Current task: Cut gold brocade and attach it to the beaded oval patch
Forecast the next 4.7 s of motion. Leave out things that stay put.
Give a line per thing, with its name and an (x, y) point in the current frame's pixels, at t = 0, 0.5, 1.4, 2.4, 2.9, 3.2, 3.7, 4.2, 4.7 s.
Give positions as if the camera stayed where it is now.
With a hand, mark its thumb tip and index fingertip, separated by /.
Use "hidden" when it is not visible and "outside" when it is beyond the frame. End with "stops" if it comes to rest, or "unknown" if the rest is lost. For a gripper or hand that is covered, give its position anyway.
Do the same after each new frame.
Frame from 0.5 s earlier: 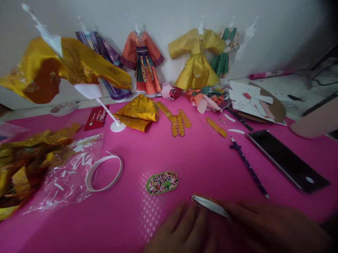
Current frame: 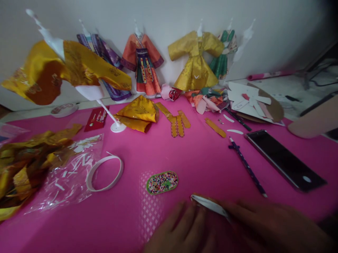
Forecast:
red-handled scissors: (227, 214) (227, 213) (223, 203) (224, 207) (225, 204) (230, 202) (224, 198) outside outside
left hand: (207, 249)/(211, 231) (208, 250)/(211, 231) (207, 248)/(211, 233) (194, 230)/(198, 210) (197, 238)/(201, 225) unknown
right hand: (247, 220)/(223, 210) (245, 222)/(227, 215) (235, 218)/(216, 208) (237, 223)/(211, 207) (240, 220)/(216, 207) (245, 217)/(220, 199) (241, 215)/(217, 193) outside/(239, 243) outside

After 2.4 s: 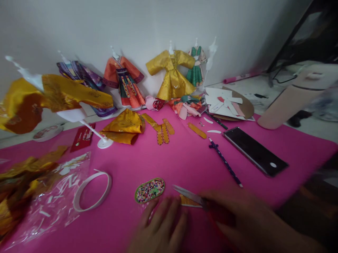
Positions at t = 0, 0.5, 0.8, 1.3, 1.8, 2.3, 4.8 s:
red-handled scissors: (205, 204) (205, 201) (208, 198) (202, 195) (218, 244) (218, 245) (222, 251)
green oval patch with multicolored beads: (150, 190) (150, 190) (150, 190) (150, 190) (152, 189) (151, 189) (169, 233)
left hand: (182, 232)/(185, 212) (184, 238)/(188, 225) unknown
right hand: (217, 217)/(192, 206) (219, 213)/(197, 205) (221, 210)/(198, 197) (217, 209)/(197, 192) outside/(210, 233) outside/(223, 251) outside

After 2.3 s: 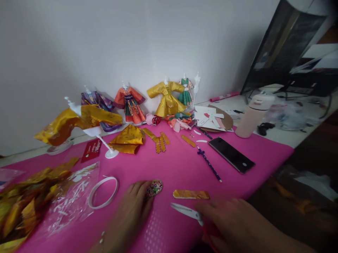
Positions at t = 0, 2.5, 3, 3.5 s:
red-handled scissors: (201, 219) (205, 227) stops
green oval patch with multicolored beads: (152, 189) (167, 220) stops
left hand: (151, 195)/(154, 184) (162, 229)/(167, 220) (163, 230)/(173, 218) (162, 229)/(170, 220)
right hand: (216, 227)/(204, 222) (217, 229)/(201, 229) unknown

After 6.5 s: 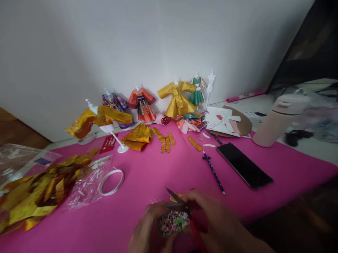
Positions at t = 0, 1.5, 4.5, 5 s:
red-handled scissors: (187, 209) (191, 219) hidden (196, 244)
green oval patch with multicolored beads: (174, 222) (175, 229) (162, 234) (162, 235)
left hand: (168, 227)/(170, 213) (169, 243)/(179, 230) (158, 247)/(160, 231) (158, 248)/(160, 231)
right hand: (189, 226)/(180, 208) (192, 229)/(182, 216) unknown

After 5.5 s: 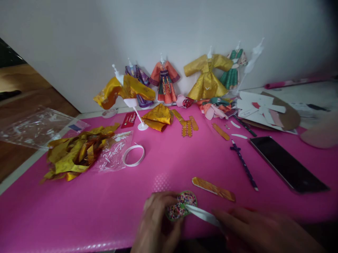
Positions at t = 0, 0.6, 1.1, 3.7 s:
red-handled scissors: (219, 223) (220, 214) (232, 196) (188, 185)
green oval patch with multicolored beads: (181, 205) (161, 177) (162, 174) (162, 174)
left hand: (175, 213)/(178, 204) (157, 181)/(160, 176) (178, 200)/(188, 195) (163, 188)/(163, 194)
right hand: (240, 227)/(219, 223) (237, 223)/(214, 209) (247, 207)/(226, 195) (199, 187)/(186, 187)

